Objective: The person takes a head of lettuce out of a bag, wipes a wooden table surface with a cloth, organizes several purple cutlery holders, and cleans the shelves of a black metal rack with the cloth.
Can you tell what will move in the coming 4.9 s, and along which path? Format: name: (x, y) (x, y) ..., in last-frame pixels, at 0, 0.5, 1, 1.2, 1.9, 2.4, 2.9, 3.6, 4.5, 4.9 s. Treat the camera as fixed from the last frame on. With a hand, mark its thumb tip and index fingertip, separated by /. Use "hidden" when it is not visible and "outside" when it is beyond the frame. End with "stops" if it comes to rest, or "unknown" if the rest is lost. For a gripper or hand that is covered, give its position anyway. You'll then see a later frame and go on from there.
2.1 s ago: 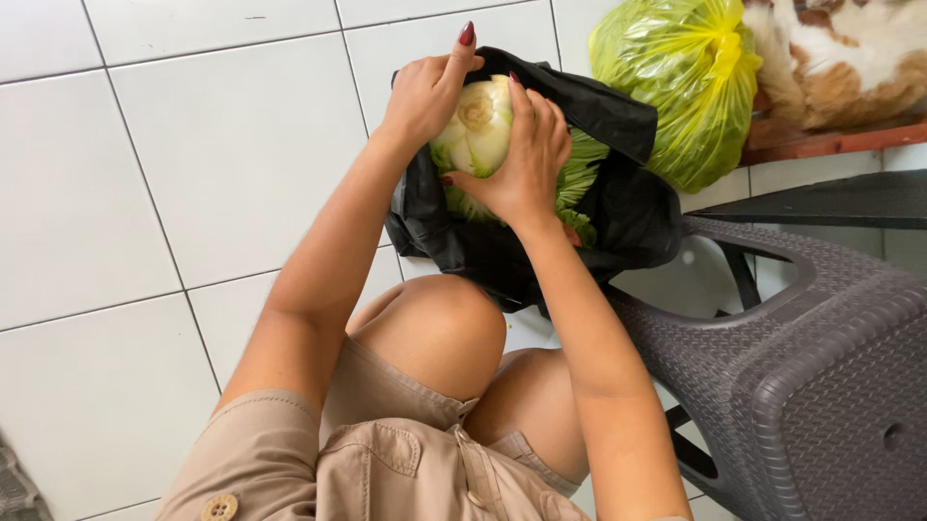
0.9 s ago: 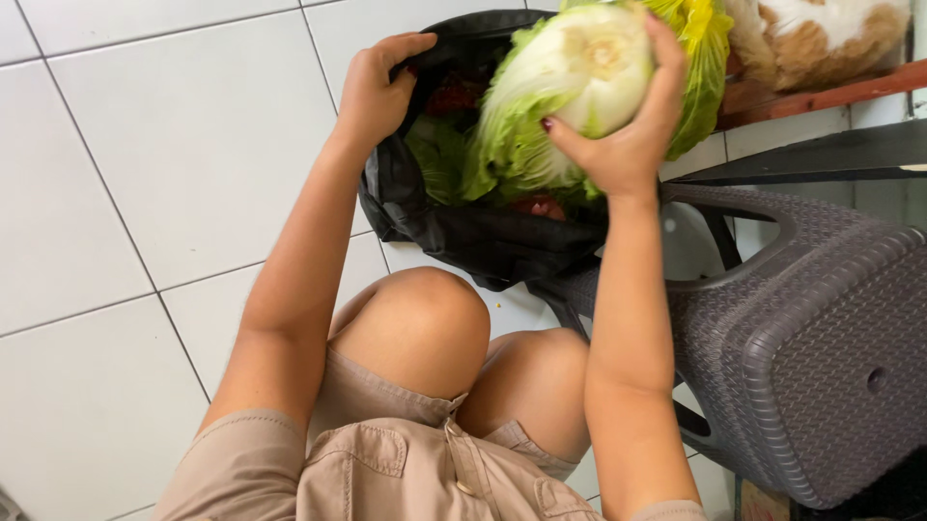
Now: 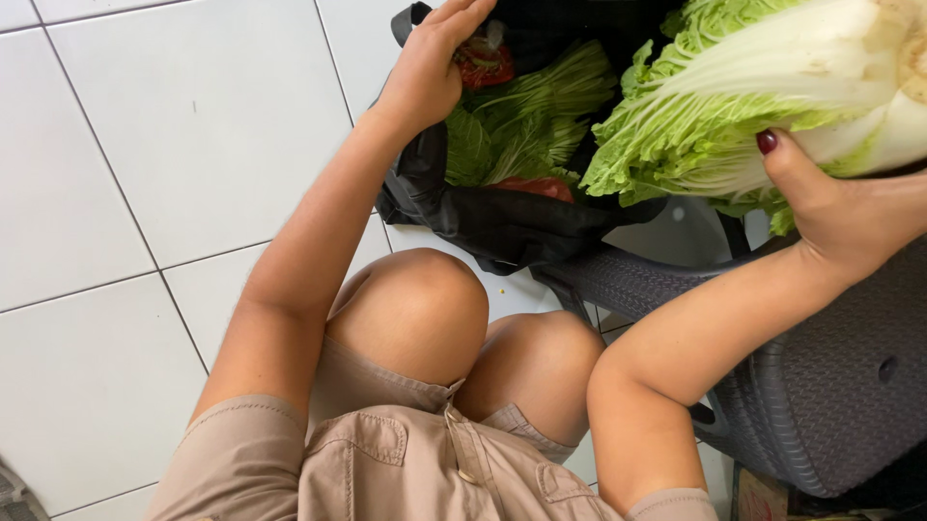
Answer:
head of napa lettuce: (768, 98) (758, 80) outside outside hidden hidden hidden outside outside hidden
black fabric shopping bag: (514, 145) (508, 138) (531, 94) stops
left hand: (442, 60)/outside (481, 63)/outside (691, 251)/outside (856, 334)/(881, 94) unknown
right hand: (776, 143)/(865, 78) (725, 145)/outside (898, 292)/outside unknown

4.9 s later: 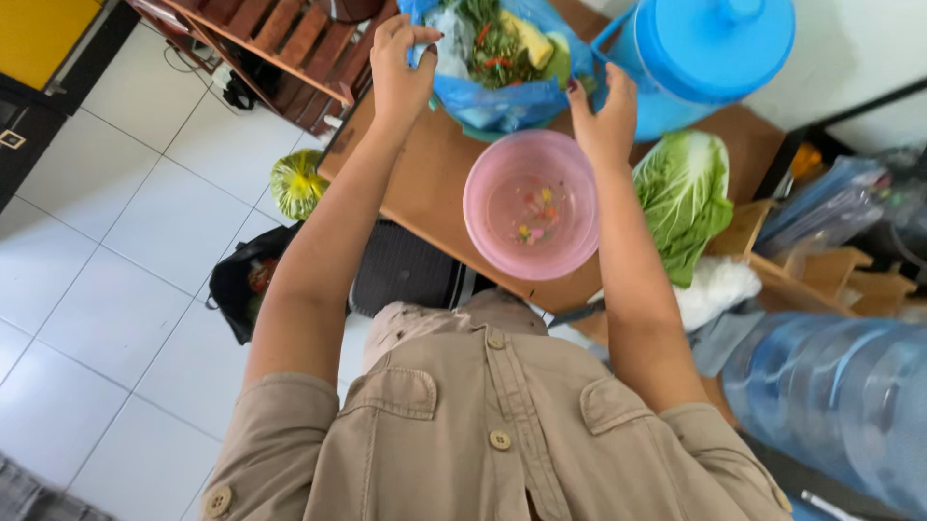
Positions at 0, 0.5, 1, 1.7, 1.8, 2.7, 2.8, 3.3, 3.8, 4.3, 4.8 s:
blue plastic bag of vegetable scraps: (500, 61) (505, 50) (519, 43) (506, 47) (503, 49) (514, 67) (490, 87) stops
black kitchen knife: (577, 313) (577, 313) (577, 313) (577, 313) (577, 313) (577, 313) (577, 313) (577, 313) (577, 313) (595, 306) (613, 320)
left hand: (432, 62)/(435, 45) outside outside (449, 19)/outside (450, 19)/outside (417, 46)/(410, 53) (399, 76)/(402, 80) (427, 216)/(437, 226) (488, 265)/(484, 251) (504, 280)/(500, 266) (523, 291)/(519, 280)
right hand: (575, 92)/(608, 72) outside/(605, 17) outside (492, 124)/(500, 119) (496, 129)/(503, 125) (587, 97)/(587, 94) (587, 128)/(588, 126) (537, 200)/(540, 205) (585, 317)/(589, 310) (609, 308)/(617, 296) (690, 331)/(698, 320)

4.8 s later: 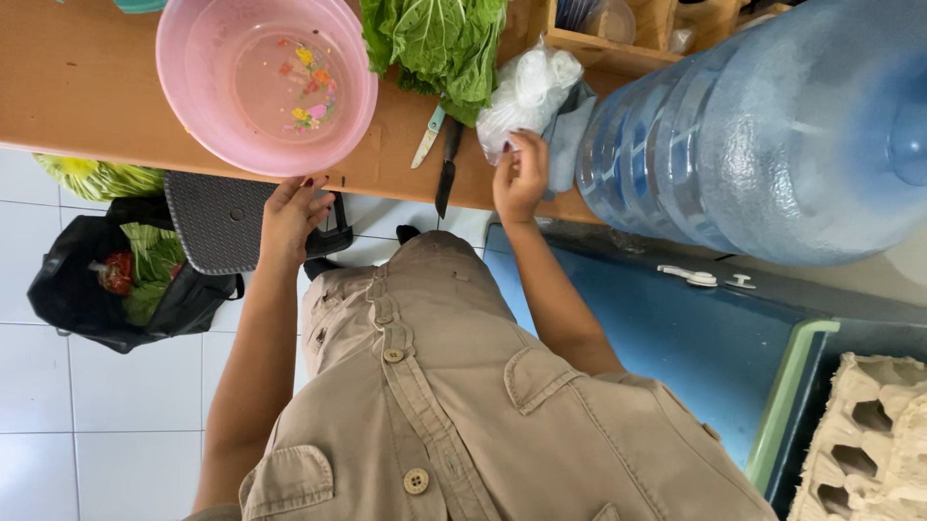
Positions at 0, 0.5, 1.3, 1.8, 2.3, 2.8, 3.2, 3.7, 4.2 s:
blue-gray cloth: (566, 142) (545, 139) (358, 225) (116, 492) outside outside outside outside outside
left hand: (309, 183)/(309, 170) (359, 198)/(361, 188) (285, 250)/(312, 229) (88, 448)/(89, 427) outside outside outside outside outside
right hand: (509, 151)/(510, 135) (537, 125)/(561, 101) (370, 244)/(400, 237) outside outside outside outside outside outside

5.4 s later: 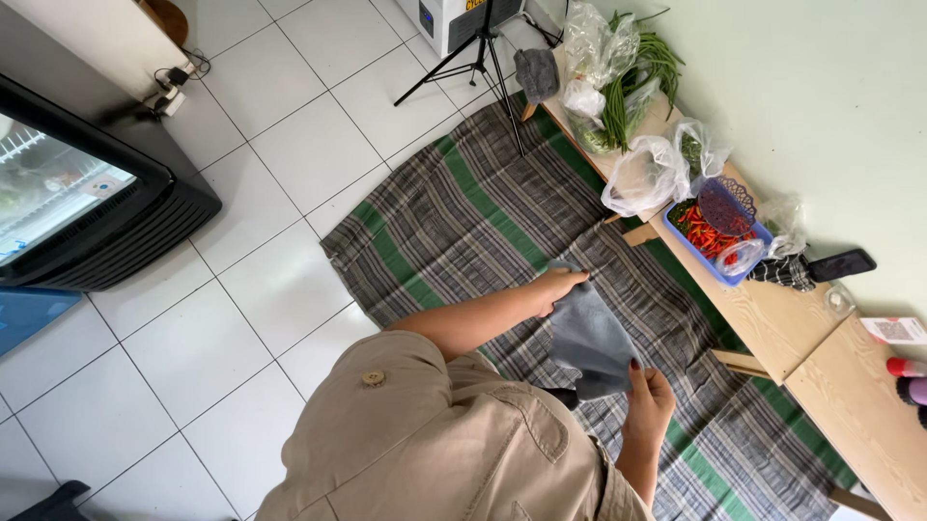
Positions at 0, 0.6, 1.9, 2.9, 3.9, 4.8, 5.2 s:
blue-gray cloth: (589, 340) (752, 367) outside outside (890, 428) (847, 368) (859, 435)
left hand: (588, 277)/(586, 286) (752, 327)/(749, 330) outside outside (818, 385)/(816, 370) stops
right hand: (637, 364)/(633, 378) (793, 409)/(794, 398) outside outside (857, 419)/(877, 409) (820, 374)/(828, 358) (836, 452)/(845, 432)

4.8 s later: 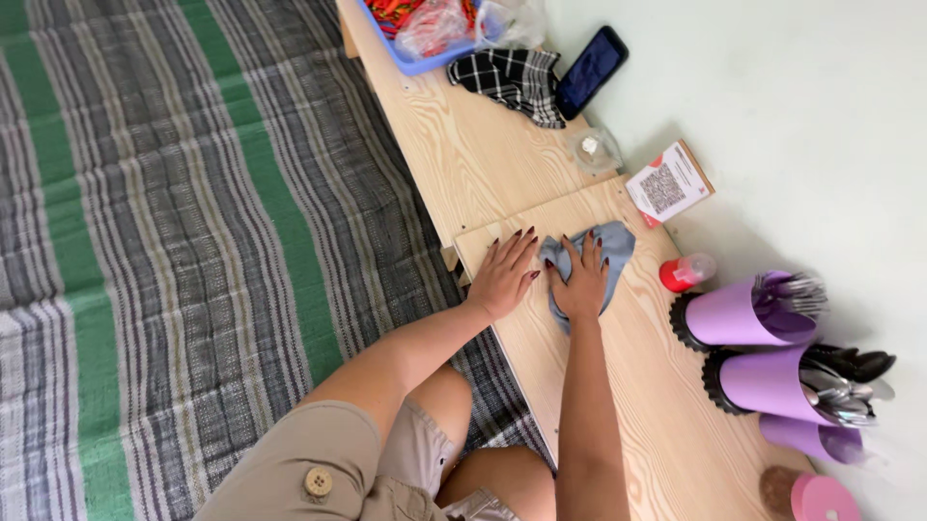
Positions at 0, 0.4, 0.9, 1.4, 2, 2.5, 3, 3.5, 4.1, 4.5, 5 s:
blue-gray cloth: (591, 266) (572, 388) (582, 250) (577, 361) (523, 234) (599, 293) (549, 310) (604, 250) (595, 335) (582, 333) (582, 333)
small red container with clear lid: (685, 272) (685, 272) (685, 272) (685, 272) (685, 272) (685, 272) (685, 272) (685, 272) (685, 272) (677, 266) (560, 207)
left hand: (531, 273)/(531, 240) (530, 264)/(524, 234) (521, 265)/(516, 237) (494, 247)/(485, 227) (494, 246)/(483, 220) (501, 251)/(493, 229) (501, 249)/(497, 229) stops
right hand: (548, 275)/(563, 243) (531, 419)/(549, 374) (541, 248)/(563, 219) (539, 388)/(563, 343) (495, 250)/(505, 218) (565, 288)/(602, 273) (509, 302)/(556, 280) (576, 233)/(629, 235) (599, 322)/(642, 296) (668, 266)/(713, 247) (550, 219)/(584, 177)

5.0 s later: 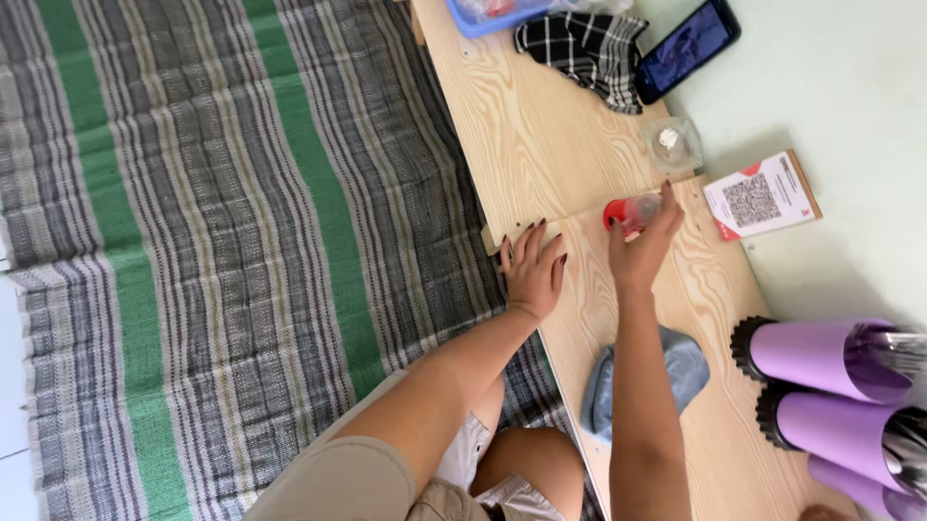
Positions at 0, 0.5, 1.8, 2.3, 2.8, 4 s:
blue-gray cloth: (652, 379) (652, 379) (641, 371) (681, 339) (720, 304) (596, 326)
small red container with clear lid: (632, 214) (570, 186) stops
right hand: (618, 226)/(668, 186) (547, 203)/(610, 151) (589, 362)/(608, 337) (637, 312)/(669, 293) (699, 261)/(740, 261) (731, 221)/(748, 217)

